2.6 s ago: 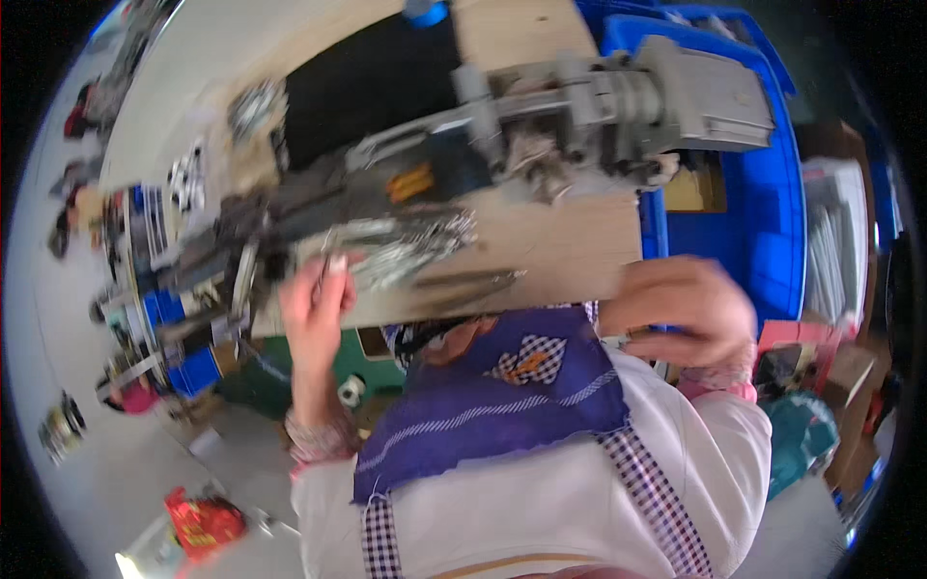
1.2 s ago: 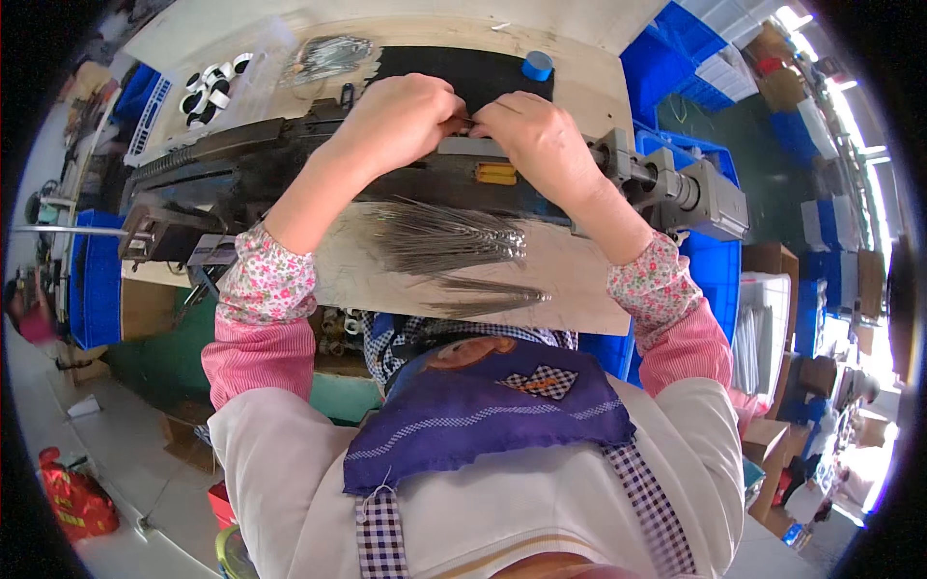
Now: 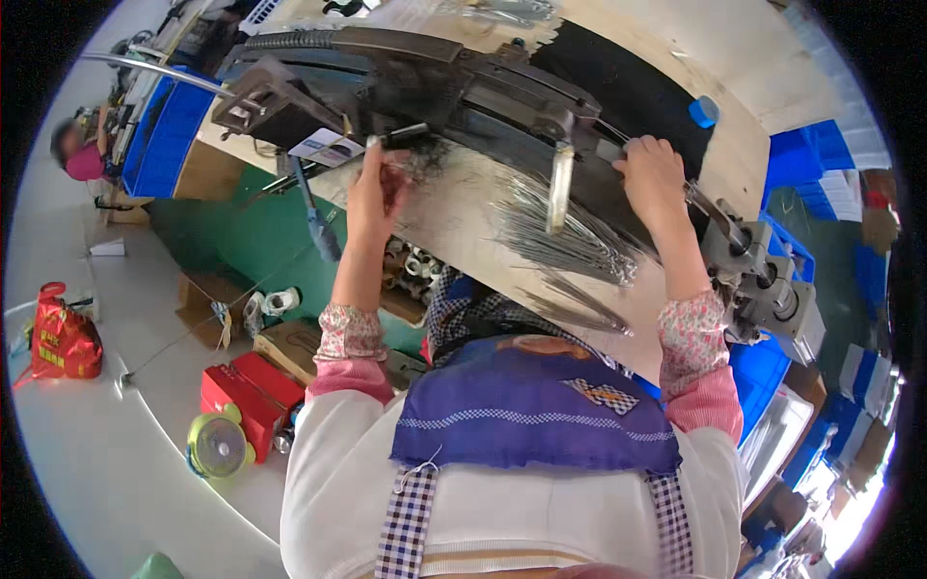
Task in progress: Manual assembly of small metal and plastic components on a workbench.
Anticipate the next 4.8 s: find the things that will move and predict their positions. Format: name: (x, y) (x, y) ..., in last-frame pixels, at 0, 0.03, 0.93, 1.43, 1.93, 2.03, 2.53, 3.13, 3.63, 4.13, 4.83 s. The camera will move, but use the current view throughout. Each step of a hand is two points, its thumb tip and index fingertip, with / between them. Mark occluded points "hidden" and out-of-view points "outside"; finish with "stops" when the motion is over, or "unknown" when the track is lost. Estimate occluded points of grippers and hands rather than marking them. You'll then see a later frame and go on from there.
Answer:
small yellow channel holder: (632, 206) (632, 206) hidden hidden (633, 145) (629, 141) (623, 141) (621, 137) (600, 119) (630, 180) (624, 181)
flat grey metal plate: (610, 151) (608, 150) hidden hidden (660, 113) (657, 115) (642, 130) (678, 112) hidden hidden (768, 308)
looped metal wire stem: (614, 130) (614, 130) (612, 133) (610, 132) (671, 166) stops
left hand: (382, 145)/(412, 164) (376, 138)/(405, 156) (641, 151)/(644, 172) (626, 147)/(632, 169) (624, 130)/(656, 156) (603, 119)/(653, 147) (561, 110)/(634, 136) (560, 106)/(629, 134) (566, 98)/(620, 121) (603, 195)/(617, 193) (359, 206)/(310, 180)
right hand: (622, 169)/(629, 155) (623, 163)/(630, 152) (630, 198)/(641, 196) (636, 144)/(626, 130) (643, 137)/(626, 130) (641, 125)/(626, 107) (664, 144)/(656, 132) (677, 141)/(685, 120) (630, 163)/(637, 148) (596, 255)/(598, 248) (745, 280)/(750, 273)

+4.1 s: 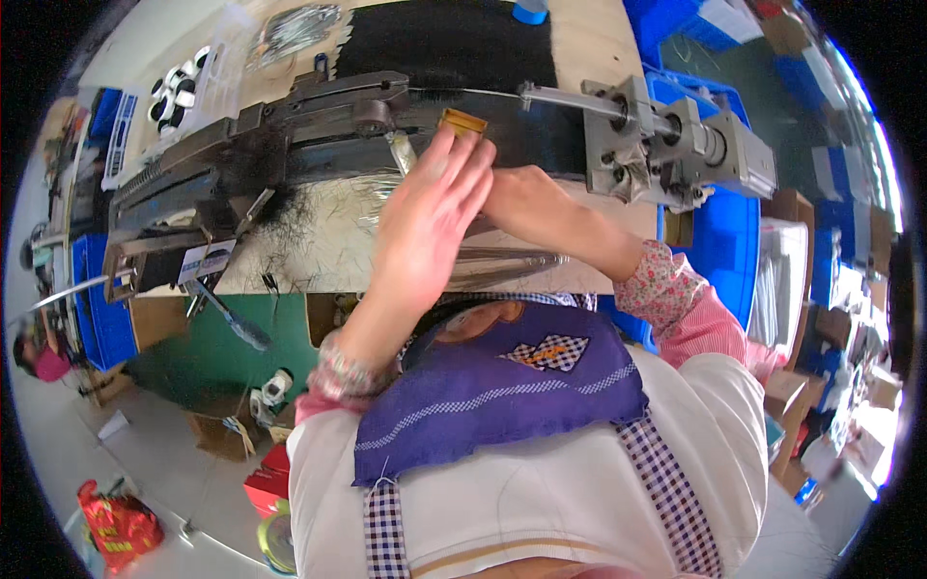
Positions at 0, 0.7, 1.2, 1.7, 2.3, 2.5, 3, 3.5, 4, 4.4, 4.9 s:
small yellow channel holder: (463, 123) (461, 126) (461, 126) (461, 126) (461, 126) (461, 126) (461, 126) (472, 122) (613, 146) (538, 112) (451, 85)
flat grey metal plate: hidden (687, 166) hidden hidden (482, 89) (461, 59) (432, 79) (529, 88) (640, 118) (547, 73) (442, 44)
silver clamp lever: (403, 152) (403, 152) (414, 161) (283, 174) (283, 174) (283, 174) (382, 173) (389, 178) stops
looped metal wire stem: (471, 91) (471, 91) (468, 89) (443, 81) (470, 40) stops
looped metal wire stem: hidden (603, 163) hidden hidden hidden (393, 77) (392, 93) (450, 77) (446, 92) (409, 89) hidden
tuft of black bristles: (442, 90) (442, 90) (444, 84) (422, 79) hidden hidden hidden hidden hidden hidden hidden
left hand: (430, 158)/(452, 145) (263, 284)/(212, 288) (421, 192)/(437, 194) (268, 242)/(280, 214) (439, 107)/(437, 103) (357, 104)/(365, 84) (416, 164)/(400, 153) (255, 206)/(277, 200) (510, 101)/(517, 125) (437, 89)/(458, 103) (403, 78)/(476, 70)
right hand: (489, 207)/(487, 199) (644, 150)/(645, 140) (509, 96)/(506, 84) (498, 93)/(496, 88) (477, 102)/(474, 81) (432, 79)/(428, 72) (415, 98)/(417, 84) (468, 106)/(485, 98) (607, 119)/(625, 120) (449, 77)/(433, 66) (445, 69)/(433, 66)

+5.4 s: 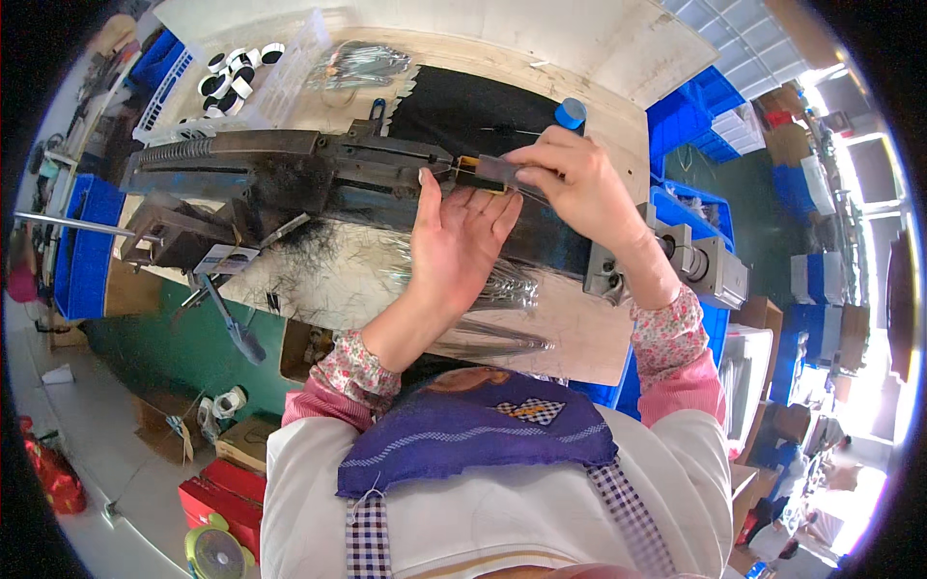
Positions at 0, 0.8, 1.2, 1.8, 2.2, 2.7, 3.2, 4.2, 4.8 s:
small yellow channel holder: (482, 174) (473, 173) (480, 178) (496, 224) stops
flat grey metal plate: (501, 171) (491, 163) (482, 228) (472, 294) (542, 281) (621, 253) (514, 198) (528, 171) (472, 166)
blue-handled lever: (245, 343) (245, 343) (245, 343) (245, 343) (199, 354) (242, 348) stops
looped metal wire stem: hidden hidden hidden (520, 193) (520, 193) (520, 193) (494, 179) hidden hidden
looped metal wire stem: hidden hidden hidden hidden hidden hidden hidden (494, 167) (447, 163)
tuft of black bristles: (475, 177) (474, 177) (482, 175) (494, 180) (494, 180) (494, 180) (488, 177) hidden hidden
left hand: (418, 168)/(495, 170) (400, 165)/(474, 176) (440, 157)/(484, 168) (364, 311)/(319, 260) (216, 354)/(172, 349) (493, 323)/(491, 314) (416, 208)/(441, 220) (461, 174)/(477, 165) (453, 245)/(435, 229)
right hand: (528, 172)/(514, 157) (519, 200)/(521, 172) (517, 201)/(523, 187) (493, 286)/(490, 278) (538, 290)/(534, 267) (569, 249)/(570, 229) (542, 199)/(529, 185) (505, 183)/(506, 165) (463, 177)/(462, 165)

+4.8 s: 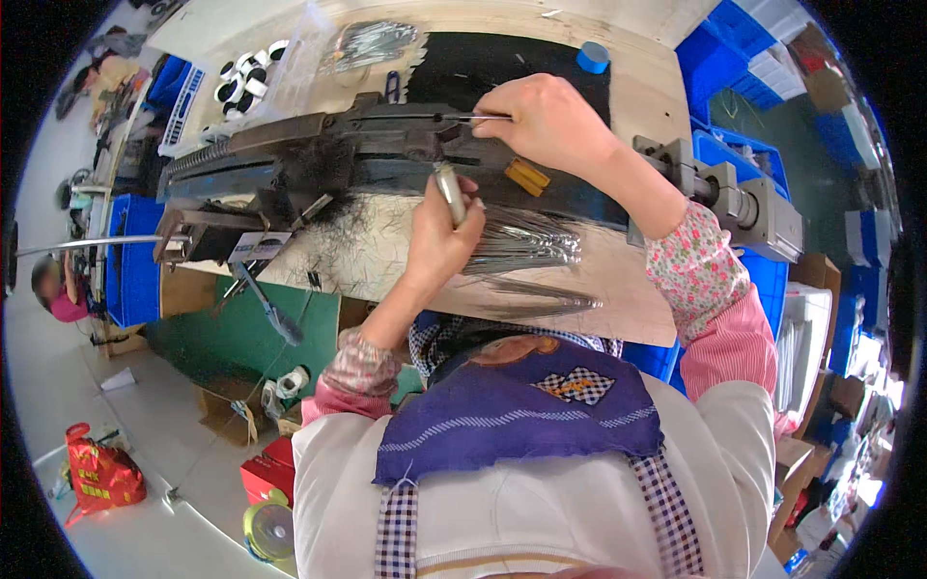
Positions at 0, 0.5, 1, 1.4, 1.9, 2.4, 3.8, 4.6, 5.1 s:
small yellow channel holder: (527, 177) (538, 161) (652, 244) (596, 183) (524, 122) (506, 125) (508, 140) (533, 179) (533, 179)
flat grey metal plate: (492, 117) (586, 161) (679, 224) (614, 154) (528, 87) (522, 118) hidden (555, 242) (590, 234)
blue-handled lever: (284, 326) (284, 326) (284, 326) (284, 326) (284, 326) (284, 326) (284, 326) (227, 341) (286, 319)
looped metal wire stem: (466, 117) (524, 114) (516, 130) (484, 126) hidden hidden hidden (539, 146) (539, 146)
tuft of black bristles: hidden hidden hidden (514, 121) (520, 125) (495, 127) (505, 132) stops
left hand: (484, 200)/(466, 186) (319, 204)/(337, 205) (572, 147)/(575, 173) (511, 126)/(530, 144) (489, 114)/(554, 117) (438, 132)/(511, 119) (476, 131)/(506, 130) (239, 337)/(203, 333) (480, 263)/(463, 202)
right hand: (485, 129)/(483, 118) (536, 147)/(555, 141) (647, 224)/(664, 220) (534, 113)/(519, 99) (529, 112)/(516, 100) (554, 119)/(540, 108) (551, 169)/(557, 148) (544, 243)/(548, 234) (583, 224)/(587, 218)

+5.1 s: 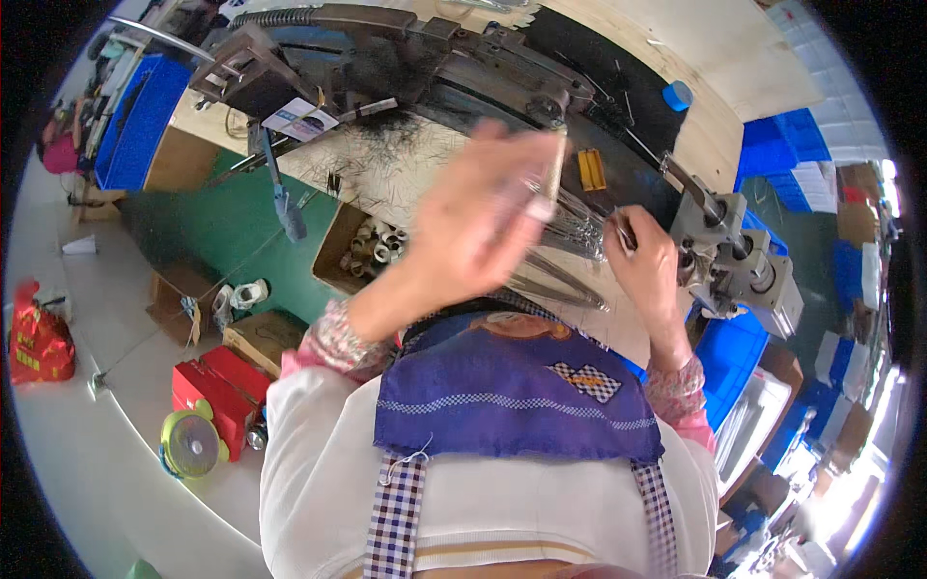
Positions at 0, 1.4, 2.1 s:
flat grey metal plate: (626, 236) (600, 196) (604, 99)
looped metal wire stem: (634, 140) (593, 69) hidden
tuft of black bristles: (611, 119) (578, 58) hidden
left hand: (540, 214)/(556, 150) (570, 195)/(566, 201) (525, 114)/(533, 105)
right hand: (623, 224)/(628, 220) (617, 100)/(628, 96) (584, 102)/(583, 89)

